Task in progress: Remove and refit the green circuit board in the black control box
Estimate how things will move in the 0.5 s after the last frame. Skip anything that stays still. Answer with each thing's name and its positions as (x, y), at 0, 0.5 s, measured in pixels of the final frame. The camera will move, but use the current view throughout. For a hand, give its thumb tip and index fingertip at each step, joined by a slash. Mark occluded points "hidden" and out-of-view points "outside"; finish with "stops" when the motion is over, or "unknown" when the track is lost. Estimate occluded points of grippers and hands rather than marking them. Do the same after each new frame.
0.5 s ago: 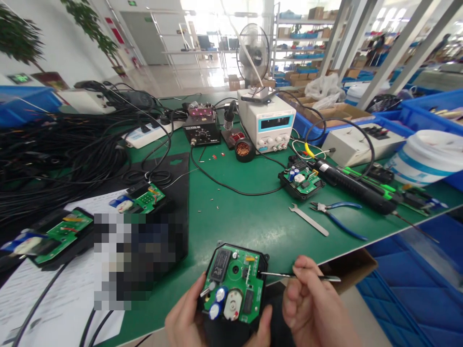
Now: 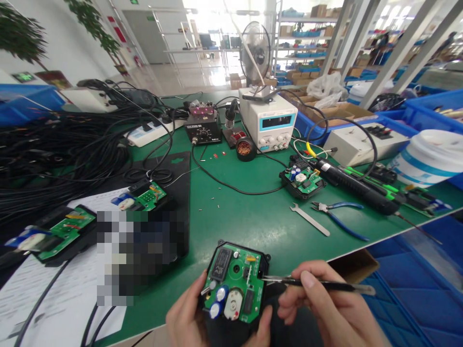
metal tweezers: (310, 285) (323, 296)

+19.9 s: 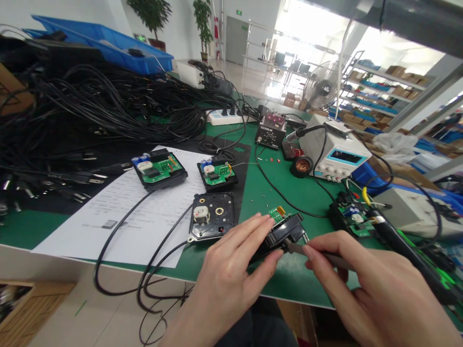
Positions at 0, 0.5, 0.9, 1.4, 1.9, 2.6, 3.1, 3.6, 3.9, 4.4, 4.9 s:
small flat steel wrench: (322, 255) (304, 278) (321, 270) (323, 258) (303, 273) (325, 258) (316, 266) (313, 277) (321, 269) (323, 255) (317, 262)
right hand: (313, 254)/(312, 258) (304, 281)/(305, 280) (304, 277)/(305, 262) (309, 255)/(308, 257) (304, 284)/(302, 261) (308, 252)/(306, 255) (309, 272)/(307, 259) (315, 288)/(308, 267) (321, 280)/(312, 265) (315, 257)/(311, 262) (318, 266)/(313, 263)

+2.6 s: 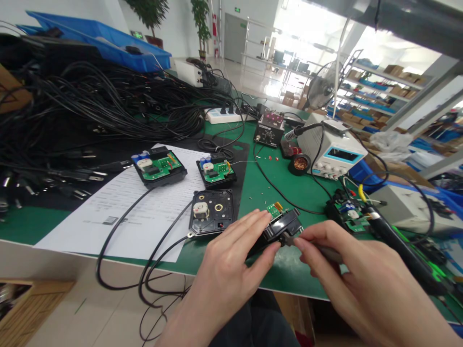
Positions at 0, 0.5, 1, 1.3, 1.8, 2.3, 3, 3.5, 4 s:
small flat steel wrench: (320, 250) (312, 258) (309, 269) (316, 260) (319, 246) (313, 254) (308, 255) (308, 268) (323, 259)
right hand: (304, 244)/(303, 248) (305, 263)/(303, 252) (311, 279)/(304, 260) (316, 270)/(308, 257) (311, 249)/(307, 254) (314, 257)/(309, 255) (311, 265)/(306, 254) (310, 279)/(308, 269) (324, 269)/(317, 267)

